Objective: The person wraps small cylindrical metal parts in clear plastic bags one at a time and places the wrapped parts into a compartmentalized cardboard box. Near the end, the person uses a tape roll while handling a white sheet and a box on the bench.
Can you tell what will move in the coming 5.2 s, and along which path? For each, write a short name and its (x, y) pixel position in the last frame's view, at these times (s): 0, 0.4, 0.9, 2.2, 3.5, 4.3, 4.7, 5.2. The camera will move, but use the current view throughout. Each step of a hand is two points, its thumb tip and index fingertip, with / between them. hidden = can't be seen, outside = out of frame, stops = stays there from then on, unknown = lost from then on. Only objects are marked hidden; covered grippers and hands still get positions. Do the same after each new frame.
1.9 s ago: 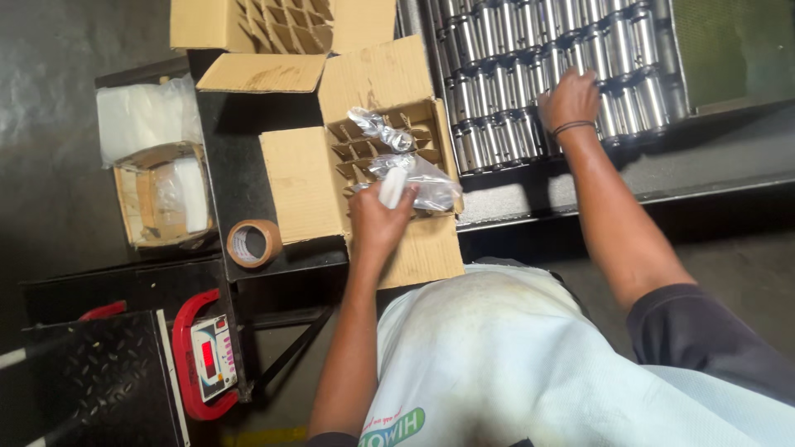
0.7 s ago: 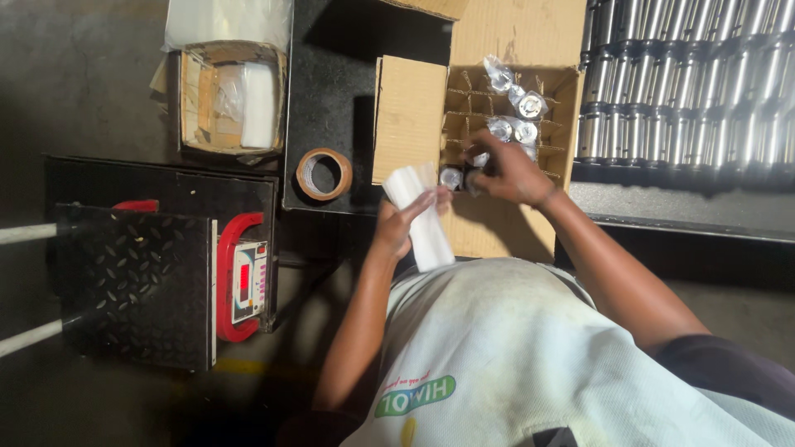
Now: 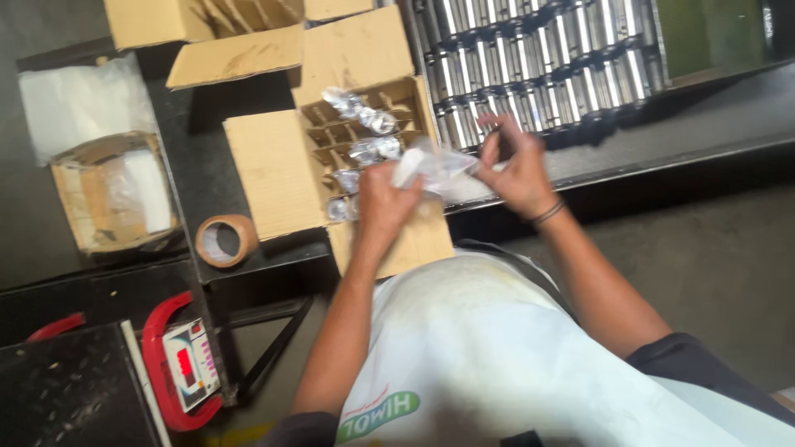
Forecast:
stack of white plastic bags: (406, 169) (392, 178) (382, 182) (376, 223) (400, 194) (338, 240) (381, 185) (372, 167)
shiny metal cylinder: hidden (573, 100) (503, 131) hidden (330, 188) stops
clear plastic bag: (445, 171) (405, 158) (398, 164) hidden (330, 188) stops
shiny metal cylinder: hidden hidden hidden hidden (411, 185) (343, 157) stops
clear plastic bag: hidden hidden hidden (354, 177) (408, 186) (343, 157) stops
clear plastic bag: hidden hidden hidden hidden hidden hidden (420, 184) (408, 155)
left hand: (424, 175)/(419, 168) (413, 171)/(406, 170) (400, 175)/(395, 175) (351, 199)/(369, 185) (412, 185)/(414, 179) (337, 210)/(346, 201) (405, 162)/(407, 169) (391, 163)/(382, 158)
right hand: (481, 168)/(486, 128) (562, 103)/(583, 110) (489, 146)/(512, 133) (380, 203)/(386, 195) (422, 170)/(420, 148) (347, 178)/(360, 154) (436, 175)/(442, 159) (586, 43)/(624, 29)

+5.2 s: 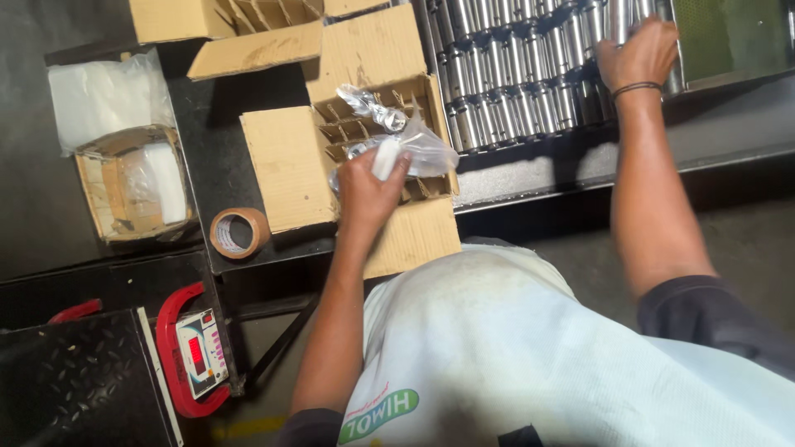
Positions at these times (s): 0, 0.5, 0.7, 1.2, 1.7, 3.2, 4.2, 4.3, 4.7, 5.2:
stack of white plastic bags: (386, 160) (431, 180) (362, 217) (351, 242) (378, 196) (348, 236) (376, 201) (375, 169) (369, 169) (394, 173)
shiny metal cylinder: (619, 25) (412, 160) (396, 199) (348, 157) (333, 155) stops
clear plastic bag: (422, 149) (392, 162) (389, 194) (348, 157) (333, 155) stops
shiny metal cylinder: hidden hidden hidden hidden hidden (362, 121) (348, 128) stops
clear plastic bag: hidden hidden hidden hidden (417, 174) (356, 120) (348, 128) stops
shiny metal cylinder: hidden hidden hidden hidden hidden hidden hidden hidden (573, 45) (439, 171)
clear plastic bag: hidden hidden hidden hidden hidden hidden (422, 171) (407, 168) (414, 171) (410, 156)
left hand: (405, 156)/(397, 153) (435, 183)/(432, 168) (345, 179)/(353, 177) (344, 222)/(357, 208) (394, 164)/(400, 165) (338, 194)/(344, 200) (387, 163)/(388, 161) (398, 160)/(395, 160) (389, 169)/(377, 175) (408, 172)/(403, 164)
right hand: (601, 44)/(640, 30) (444, 178)/(437, 157) (402, 178)/(391, 172) (355, 154)/(351, 136) (435, 157)/(447, 148) (363, 130)/(363, 110) (430, 153)/(434, 155) (441, 170)/(448, 155) (527, 79)/(564, 52) (464, 176)/(458, 165)

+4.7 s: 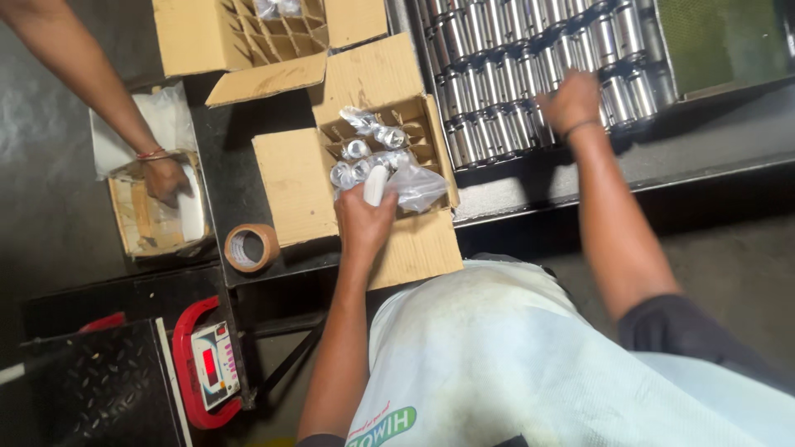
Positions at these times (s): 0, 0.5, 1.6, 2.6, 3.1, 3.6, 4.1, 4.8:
stack of white plastic bags: (375, 186) (400, 190) (351, 257) (394, 230) (406, 179) (391, 183) (359, 233) (355, 238)
shiny metal cylinder: (569, 65) (441, 186) (385, 135) (374, 143) stops
clear plastic bag: (416, 186) (412, 173) (385, 135) (374, 143) stops
shiny metal cylinder: hidden hidden hidden hidden hidden (510, 103) (386, 199) (332, 155)
clear plastic bag: hidden hidden hidden (378, 196) (440, 169) (418, 169) (381, 200) (332, 155)
left hand: (394, 186)/(384, 192) (413, 189)/(408, 181) (344, 216)/(350, 224) (372, 204)/(379, 190) (419, 186)/(418, 187) (406, 172)/(401, 175) (340, 191)/(348, 195) (338, 212)/(347, 201)
right hand: (528, 98)/(564, 72) (467, 192)/(462, 181) (381, 131)/(387, 115) (390, 196)/(396, 187) (466, 179)/(475, 135) (528, 104)/(524, 125) (388, 182)/(378, 181) (350, 196)/(357, 174)

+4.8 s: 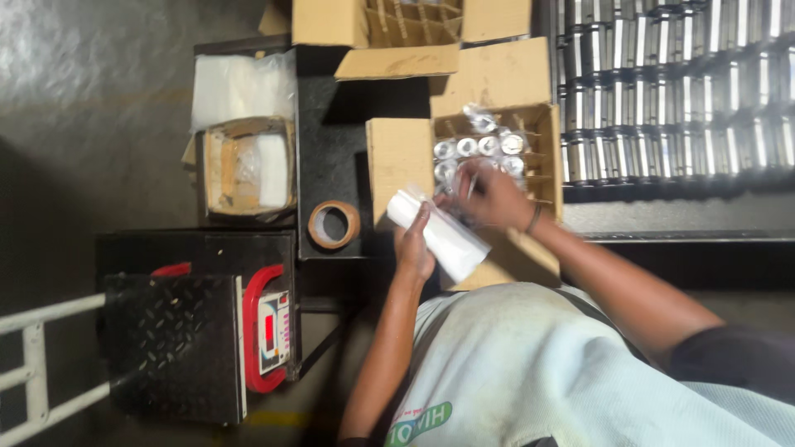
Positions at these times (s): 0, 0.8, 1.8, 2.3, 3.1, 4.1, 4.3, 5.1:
stack of white plastic bags: (437, 236) (462, 186) (427, 245) (423, 243) (480, 183) (440, 227) (435, 237) (442, 248)
shiny metal cylinder: hidden (774, 76) (501, 140) (444, 129) stops
clear plastic bag: hidden (502, 175) (485, 129) (444, 129) stops
shiny metal cylinder: hidden hidden hidden hidden hidden (474, 172) (466, 118) (473, 116)
clear plastic bag: hidden hidden hidden hidden (515, 183) (466, 169) (463, 121) (473, 119)
left hand: (426, 207)/(435, 197) (488, 185)/(473, 191) (422, 204)/(426, 219) (427, 212)/(436, 203) (498, 185)/(484, 189) (429, 181)/(437, 195) (432, 194)/(434, 206) (449, 209)/(448, 213)
right hand: (449, 193)/(460, 172) (696, 103)/(755, 82) (492, 141)/(506, 118) (456, 170)/(460, 159) (625, 134)/(667, 103) (485, 172)/(480, 161) (462, 129)/(460, 109) (465, 126)/(459, 117)

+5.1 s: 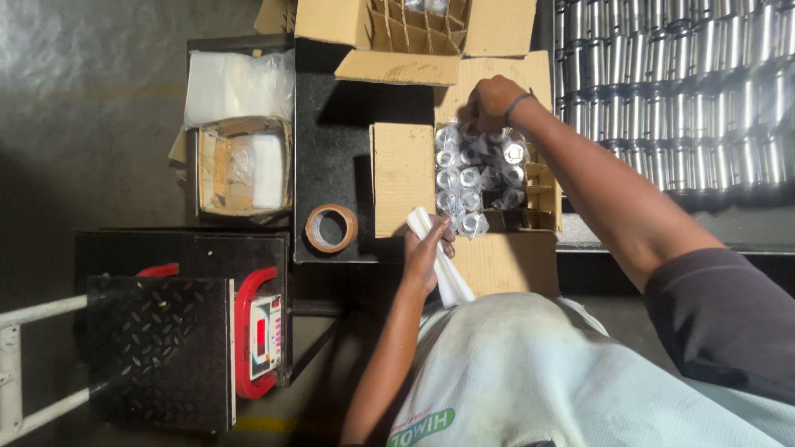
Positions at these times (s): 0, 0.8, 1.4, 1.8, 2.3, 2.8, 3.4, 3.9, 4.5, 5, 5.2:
stack of white plastic bags: (440, 257) (493, 193) (505, 198) (510, 216) (442, 251) (475, 223) (489, 193) (565, 223) (433, 249) (440, 250) (449, 233)
shiny metal cylinder: hidden hidden (669, 164) (536, 207) (488, 224) (488, 224) (488, 224) (488, 224) (488, 224) (488, 224) hidden
clear plastic bag: hidden (509, 204) (556, 189) (531, 207) (488, 224) (488, 224) (488, 224) (488, 224) (488, 224) (488, 224) hidden
shiny metal cylinder: hidden hidden hidden hidden hidden hidden (742, 163) (536, 198) (498, 190) (484, 197) hidden
clear plastic bag: hidden hidden hidden hidden hidden (525, 201) (523, 201) (515, 189) (493, 187) (484, 197) hidden
left hand: (447, 217)/(446, 222) (510, 201)/(504, 205) (529, 197)/(516, 200) (542, 210)/(543, 205) (454, 221)/(454, 218) (494, 197)/(499, 195) (509, 202)/(501, 203) (554, 219)/(558, 205) (439, 212)/(439, 220) (442, 231)/(447, 222) (442, 212)/(451, 202)
right hand: (464, 136)/(459, 127) (528, 219)/(534, 194) (669, 170)/(663, 189) (548, 200)/(549, 185) (500, 253)/(504, 209) (545, 193)/(544, 199) (718, 176)/(758, 171) (558, 219)/(562, 195) (487, 207)/(491, 191) (481, 199)/(499, 177) (473, 205)/(484, 191)

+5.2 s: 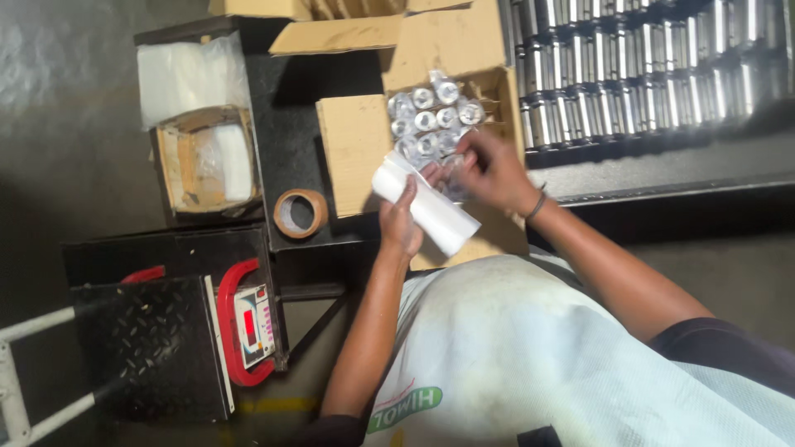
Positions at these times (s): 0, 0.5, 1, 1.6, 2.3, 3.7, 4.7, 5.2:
stack of white plastic bags: (426, 205) (482, 168) (455, 158) (439, 199) (435, 206) (453, 159) (425, 208) (438, 214)
shiny metal cylinder: hidden hidden (703, 25) (494, 184) (473, 184) hidden hidden hidden
clear plastic bag: hidden (508, 175) (490, 147) (486, 184) (471, 184) hidden hidden hidden
shiny metal cylinder: hidden hidden hidden hidden hidden (524, 158) (506, 180) (473, 187)
clear plastic bag: hidden hidden hidden hidden hidden (459, 149) (493, 179) (473, 187)
left hand: (416, 184)/(426, 173) (506, 161)/(502, 156) (478, 154)/(469, 162) (445, 159)/(453, 162) (447, 183)/(451, 175) (474, 162)/(472, 164) (432, 166)/(438, 177) (453, 186)/(458, 178)
right hand: (443, 173)/(455, 157) (504, 183)/(501, 145) (679, 47)/(696, 59) (498, 194)/(488, 174) (483, 191)/(489, 177) (547, 141)/(543, 167) (508, 195)/(505, 168) (484, 185)/(488, 166)

